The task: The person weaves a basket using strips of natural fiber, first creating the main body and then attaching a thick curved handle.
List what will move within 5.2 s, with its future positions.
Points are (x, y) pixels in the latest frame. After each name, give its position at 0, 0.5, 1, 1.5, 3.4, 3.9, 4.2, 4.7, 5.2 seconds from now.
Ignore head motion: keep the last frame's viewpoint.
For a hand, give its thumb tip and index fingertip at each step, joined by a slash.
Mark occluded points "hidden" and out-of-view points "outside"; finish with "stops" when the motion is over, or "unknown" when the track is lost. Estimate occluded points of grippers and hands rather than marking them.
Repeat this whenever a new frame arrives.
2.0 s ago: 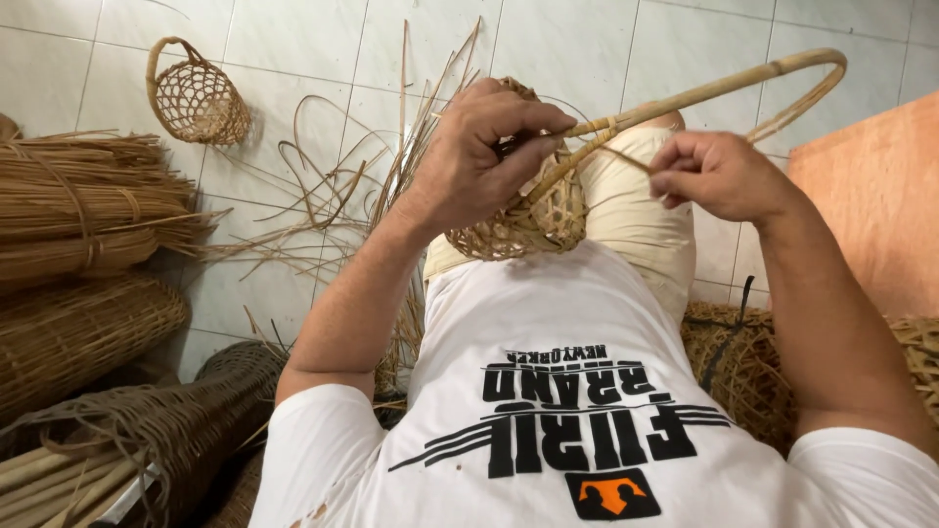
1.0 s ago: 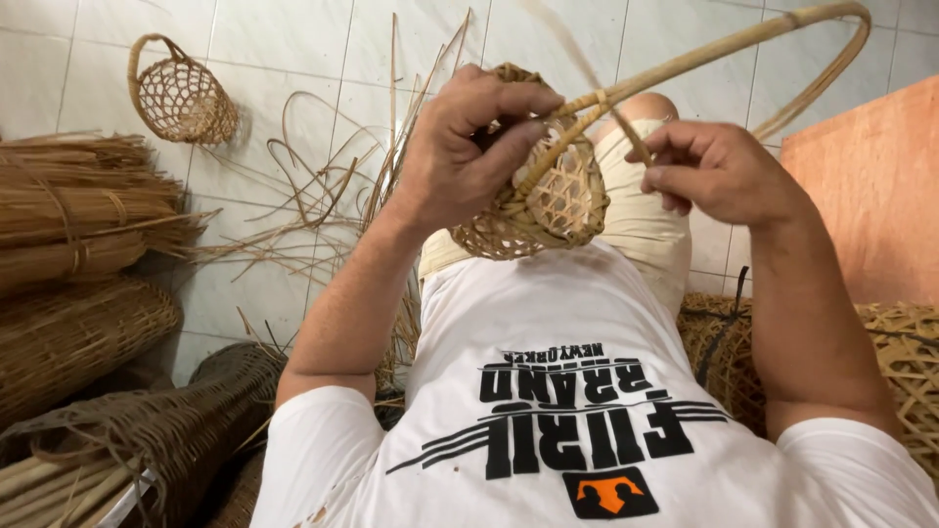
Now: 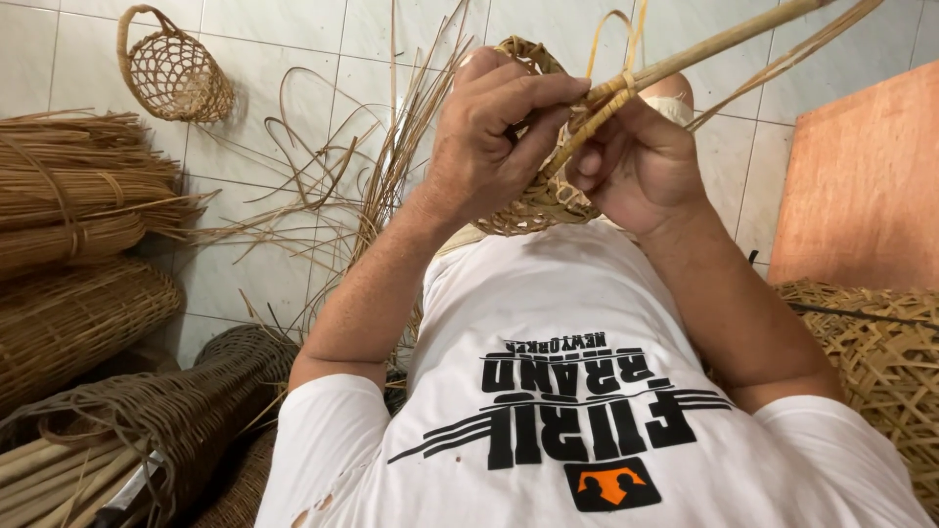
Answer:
woven basket with long curved cane handle: (531, 150) (516, 146) (467, 95) (422, 69) (192, 59) (114, 211) (111, 195) (375, 121) (452, 139)
long thin fiber binding strip: (634, 41) (584, 69) (585, 116) (612, 103) hidden hidden hidden (454, 40) (554, 132)
left hand: (568, 105)/(581, 90) (570, 115)/(580, 100) (572, 110)/(577, 90) (523, 63)/(526, 42) outside (94, 122)/(107, 147) (129, 98)/(125, 106) (418, 18)/(433, 3) (540, 105)/(550, 94)
right hand: (614, 101)/(598, 115) (598, 141)/(581, 166) (572, 129)/(592, 131) (640, 138)/(651, 143) unknown

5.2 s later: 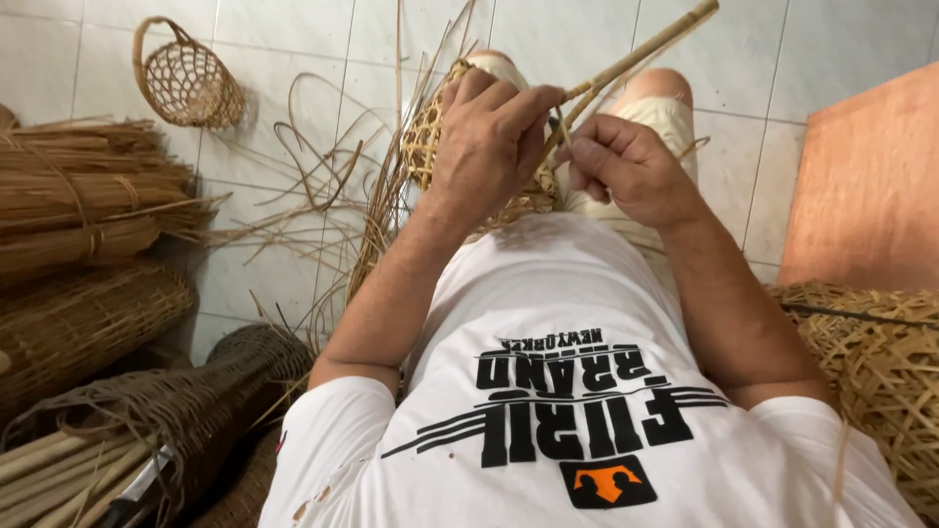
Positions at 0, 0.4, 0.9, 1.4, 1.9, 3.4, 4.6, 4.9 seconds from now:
woven basket with long curved cane handle: (462, 144) (476, 130) (483, 125) (483, 131) (494, 122) (502, 135) stops
long thin fiber binding strip: (565, 135) (582, 155) (598, 161) (589, 169) (713, 163) (608, 177) (636, 179) (645, 184)
left hand: (550, 109)/(560, 98) (580, 140)/(583, 117) (578, 148)/(584, 126) (590, 149)/(591, 132) (600, 179)/(604, 153) (605, 153)/(601, 148) (616, 171)/(626, 177) (620, 175)/(623, 155)
right hand: (573, 143)/(564, 161) (586, 177)/(597, 194) (610, 179)/(589, 173) (592, 185)/(581, 188) (595, 190)/(590, 207) (619, 175)/(623, 178) (613, 172)/(627, 193) (628, 176)/(639, 191)

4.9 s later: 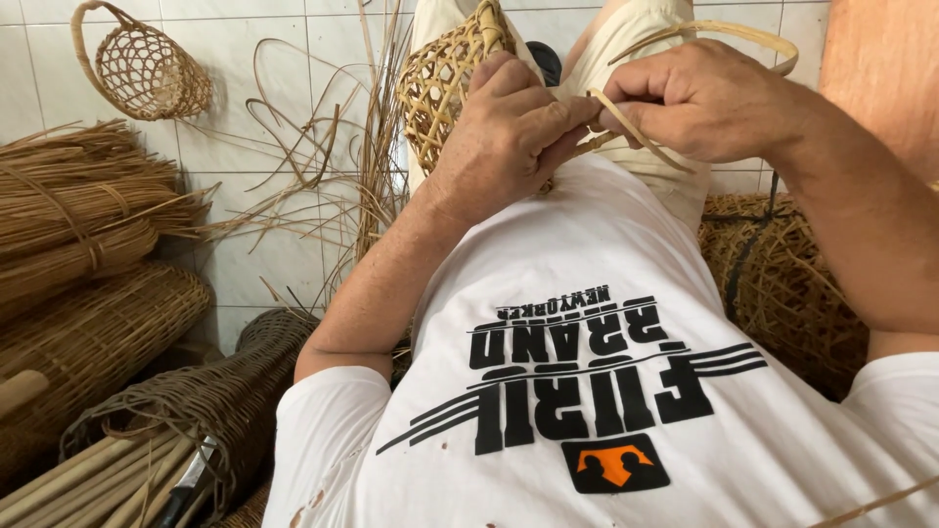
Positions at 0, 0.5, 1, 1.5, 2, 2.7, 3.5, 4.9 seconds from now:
woven basket with long curved cane handle: (458, 91) (443, 99) (415, 151) (328, 124) outside (491, 117) (499, 112) (500, 100)
long thin fiber binding strip: (631, 128) (696, 35) outside (732, 44) outside outside outside outside
left hand: (596, 126)/(597, 102) (555, 100)/(558, 82) (451, 83)/(458, 68) (284, 23)/outside outside (522, 63)/(517, 42) (527, 94)/(537, 38) (556, 88)/(549, 89)
right hand: (610, 121)/(625, 137) (631, 180)/(661, 106) (806, 8)/outside outside (623, 164)/(602, 130) (539, 62)/(534, 59) (543, 71)/(555, 89) (558, 68)/(564, 85)

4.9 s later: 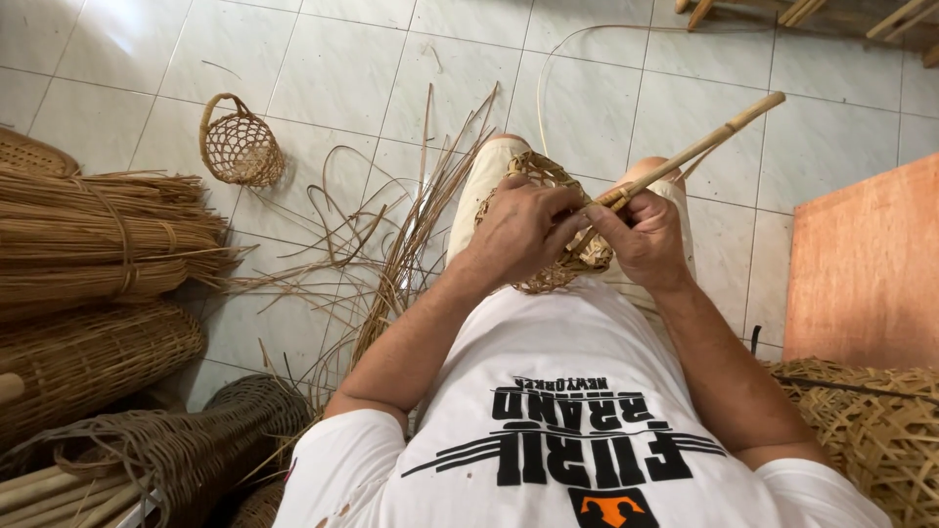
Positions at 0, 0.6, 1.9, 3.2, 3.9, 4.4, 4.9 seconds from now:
woven basket with long curved cane handle: (546, 220) (554, 227) (487, 228) (503, 236) (527, 225) (533, 192) (496, 181)
long thin fiber binding strip: (543, 81) (561, 147) (571, 168) (608, 246) (674, 164) (587, 124) (580, 131)
left hand: (589, 219)/(583, 219) (583, 225)/(583, 217) (446, 177)/(447, 160) (482, 178)/(490, 162) (486, 170)/(493, 153) (570, 179)/(569, 168) (576, 193)/(587, 190)
right hand: (590, 209)/(592, 220) (603, 247)/(595, 240) (600, 184)/(596, 194) (662, 306)/(646, 299) (659, 203)/(651, 191) (597, 171)/(602, 147) (595, 180)/(572, 191)

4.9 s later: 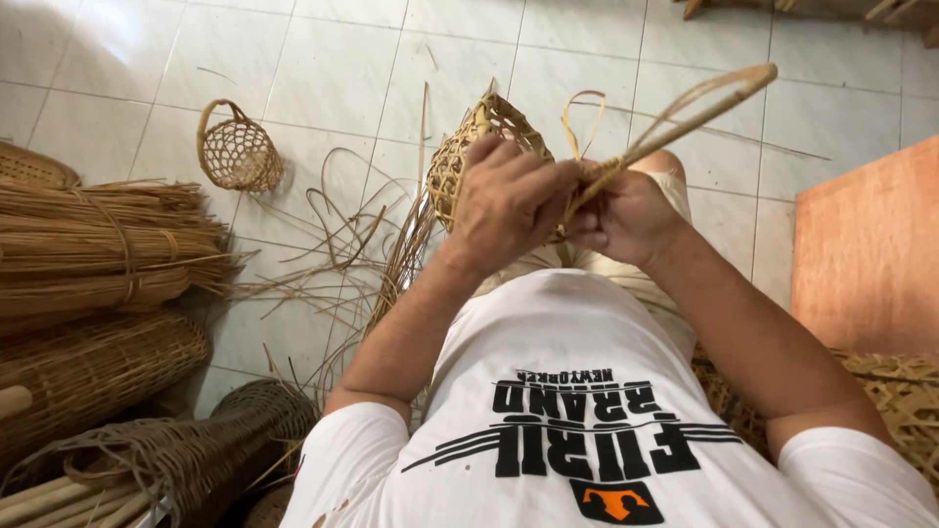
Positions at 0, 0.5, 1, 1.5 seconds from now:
long thin fiber binding strip: (575, 117) (577, 161) (593, 164) (566, 142)
left hand: (572, 178)/(582, 175) (594, 222)/(592, 217) (607, 224)/(597, 195) (585, 176)/(575, 167)
right hand: (592, 166)/(569, 178) (588, 223)/(582, 220) (602, 232)/(594, 201) (595, 153)/(612, 154)

